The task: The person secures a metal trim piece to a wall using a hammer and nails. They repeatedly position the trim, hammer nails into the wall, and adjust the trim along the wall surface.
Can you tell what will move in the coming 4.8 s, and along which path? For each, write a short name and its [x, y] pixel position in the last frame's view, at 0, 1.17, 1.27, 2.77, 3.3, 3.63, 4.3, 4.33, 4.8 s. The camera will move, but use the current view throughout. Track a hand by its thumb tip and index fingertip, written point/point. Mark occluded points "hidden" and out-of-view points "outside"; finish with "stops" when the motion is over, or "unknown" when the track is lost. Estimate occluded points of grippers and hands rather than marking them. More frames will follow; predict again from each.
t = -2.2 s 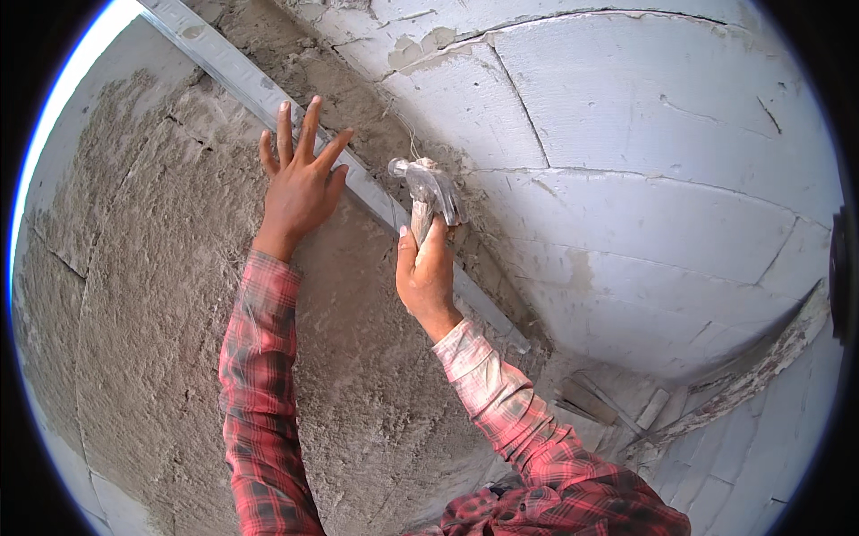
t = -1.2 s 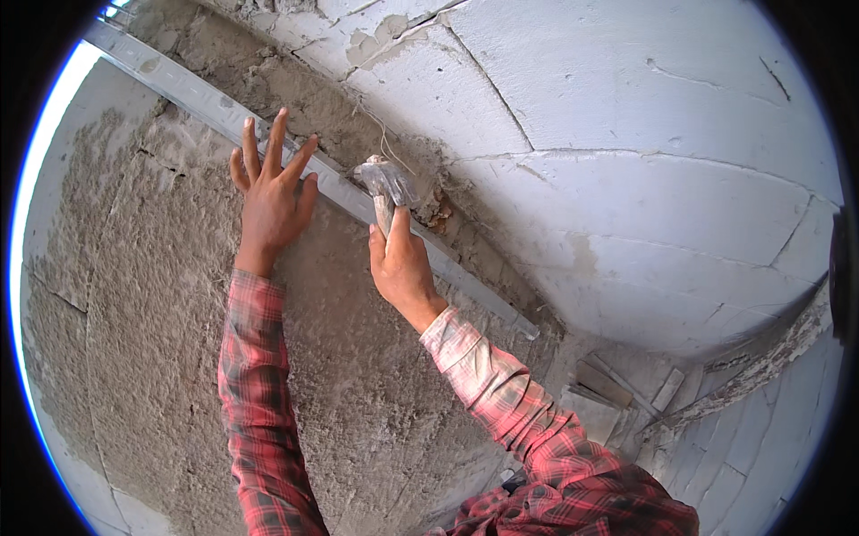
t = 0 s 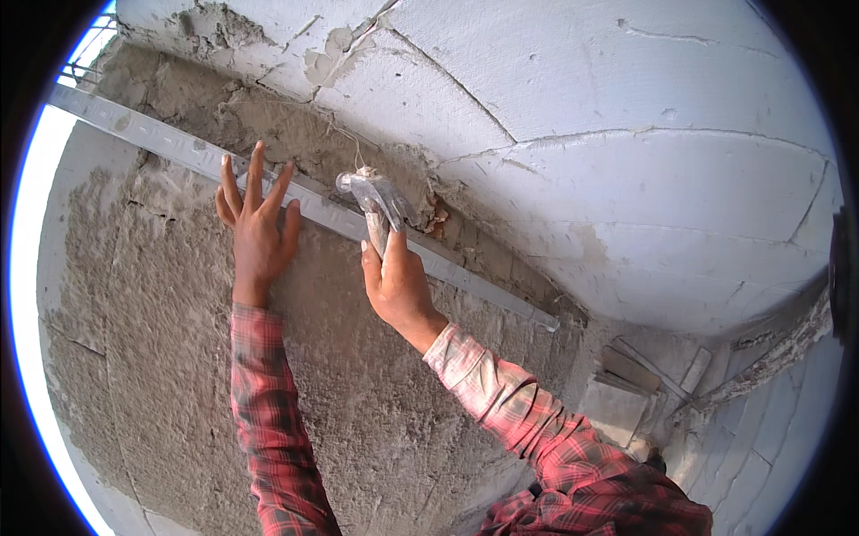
cement-stained claw hammer with wooden handle: [377, 214] [614, 423] [614, 424] [615, 434] stops
left hand: [288, 202]/[291, 165] [387, 245]/[351, 238] [392, 245]/[351, 239] [335, 264]/[337, 261] [470, 471]/[464, 461] outside outside outside outside
right hand: [367, 250]/[386, 222] [624, 431]/[621, 424] [624, 432]/[621, 425] [520, 351]/[518, 345] [346, 159]/[348, 165] [331, 227]/[340, 218] [348, 276]/[364, 254] [350, 274]/[367, 252] [372, 224]/[395, 205]

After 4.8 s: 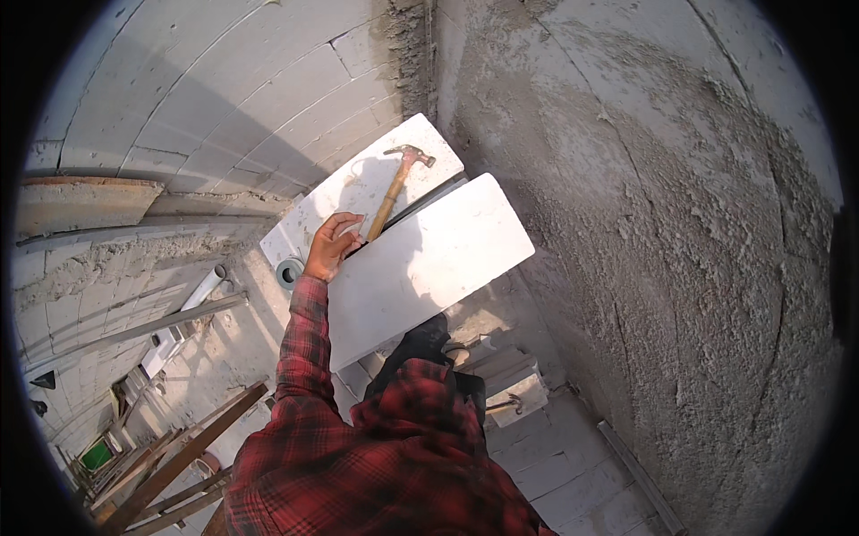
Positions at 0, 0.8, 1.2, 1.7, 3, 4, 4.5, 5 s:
left hand: [353, 233]/[354, 218] outside outside outside outside outside stops
right hand: outside/[686, 533] [697, 533]/[700, 526] [708, 515]/[706, 517] [698, 533]/[699, 527] outside [690, 535]/[690, 528] [691, 534]/[687, 530] outside

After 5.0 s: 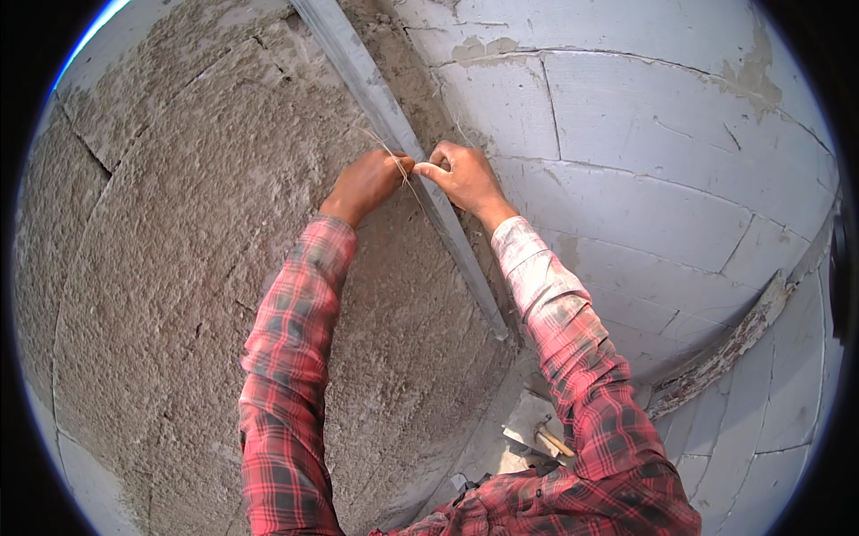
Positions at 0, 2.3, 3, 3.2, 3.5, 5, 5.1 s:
cement-stained claw hammer with wooden handle: [553, 438] [556, 441] [552, 439] [574, 439] [578, 329] [417, 241] [426, 241]
bent dark metal wire clamp: [415, 169] hidden [396, 161] [396, 160] [403, 168] [406, 176] [408, 176]
left hand: [405, 174]/[403, 171] [383, 157]/[384, 149] [393, 169]/[392, 164] [392, 172]/[391, 166] [404, 177]/[401, 171] [391, 179]/[402, 172] [396, 172]/[409, 161]
right hand: [416, 166]/[432, 167] [545, 457]/[556, 445] [547, 450]/[553, 444] [563, 447]/[572, 442] [563, 352]/[560, 345] [421, 230]/[435, 217] [421, 231]/[432, 221]

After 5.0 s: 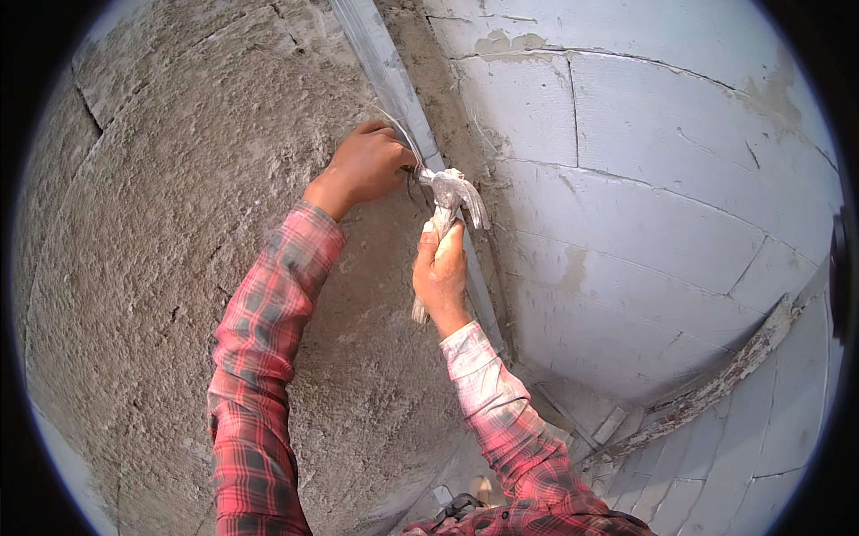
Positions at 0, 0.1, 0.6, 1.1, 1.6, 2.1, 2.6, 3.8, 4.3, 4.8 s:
cement-stained claw hammer with wooden handle: [446, 212] [446, 212] [494, 229] [442, 217] [432, 212] [452, 224] [415, 212] [456, 162] [475, 170] [459, 165]
left hand: [399, 172]/[411, 166] [405, 164]/[420, 154] [419, 136]/[435, 133] [421, 134]/[433, 128] [421, 131]/[436, 126] [419, 126]/[433, 128] [413, 131]/[430, 133] [410, 178]/[425, 115] [394, 187]/[431, 121] [386, 186]/[425, 123]
right hand: [427, 228]/[442, 215] [427, 229]/[439, 219] [463, 240]/[462, 231] [428, 227]/[437, 222] [407, 228]/[417, 228] [419, 227]/[427, 223] [391, 227]/[405, 221] [455, 174]/[455, 170] [469, 182]/[464, 177] [452, 179]/[452, 175]

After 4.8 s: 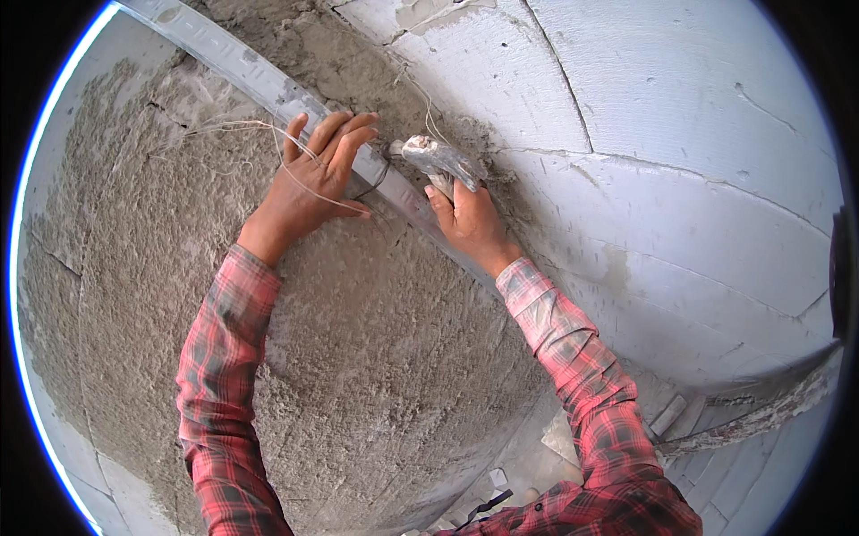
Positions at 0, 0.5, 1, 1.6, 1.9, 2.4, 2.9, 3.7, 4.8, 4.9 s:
cement-stained claw hammer with wooden handle: [440, 170] [450, 172] [457, 209] [442, 252] [536, 355] [608, 399] [635, 439] [540, 493] outside outside
left hand: [353, 219]/[371, 138] [355, 217]/[374, 135] [354, 215]/[378, 135] [354, 213]/[396, 162] [386, 191]/[397, 156] [390, 144]/[398, 140] [429, 202]/[425, 152] outside outside outside
right hand: [430, 192]/[436, 182] [435, 186]/[443, 165] [439, 224]/[444, 204] [422, 271]/[434, 254] [515, 364]/[518, 364] [593, 406]/[593, 405] [623, 446]/[626, 441] [553, 501]/[547, 482] [465, 535]/[455, 521] [484, 521]/[473, 508]

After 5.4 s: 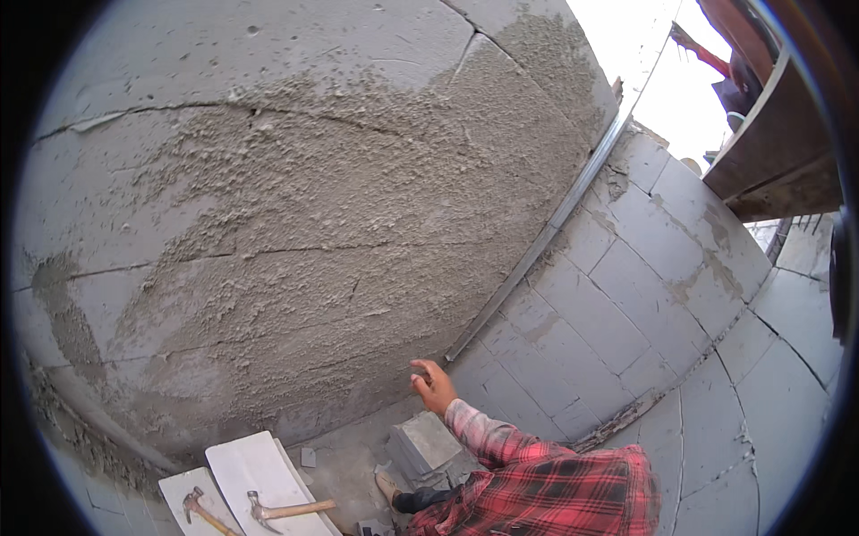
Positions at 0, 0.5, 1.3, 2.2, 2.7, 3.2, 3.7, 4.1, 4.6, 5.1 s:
left hand: outside [255, 447]/[234, 437] [241, 469]/[225, 463] [212, 465]/[199, 463] [400, 324]/[399, 317] [519, 233]/[528, 221] [515, 235]/[521, 223] stops
right hand: [418, 381]/[417, 366] [626, 198]/[629, 188] [589, 293]/[590, 286] [531, 313]/[530, 308] [533, 225]/[538, 218] [536, 234]/[535, 235] [573, 245]/[568, 240] [554, 234]/[554, 230] [557, 230]/[551, 235] [555, 225]/[553, 233]

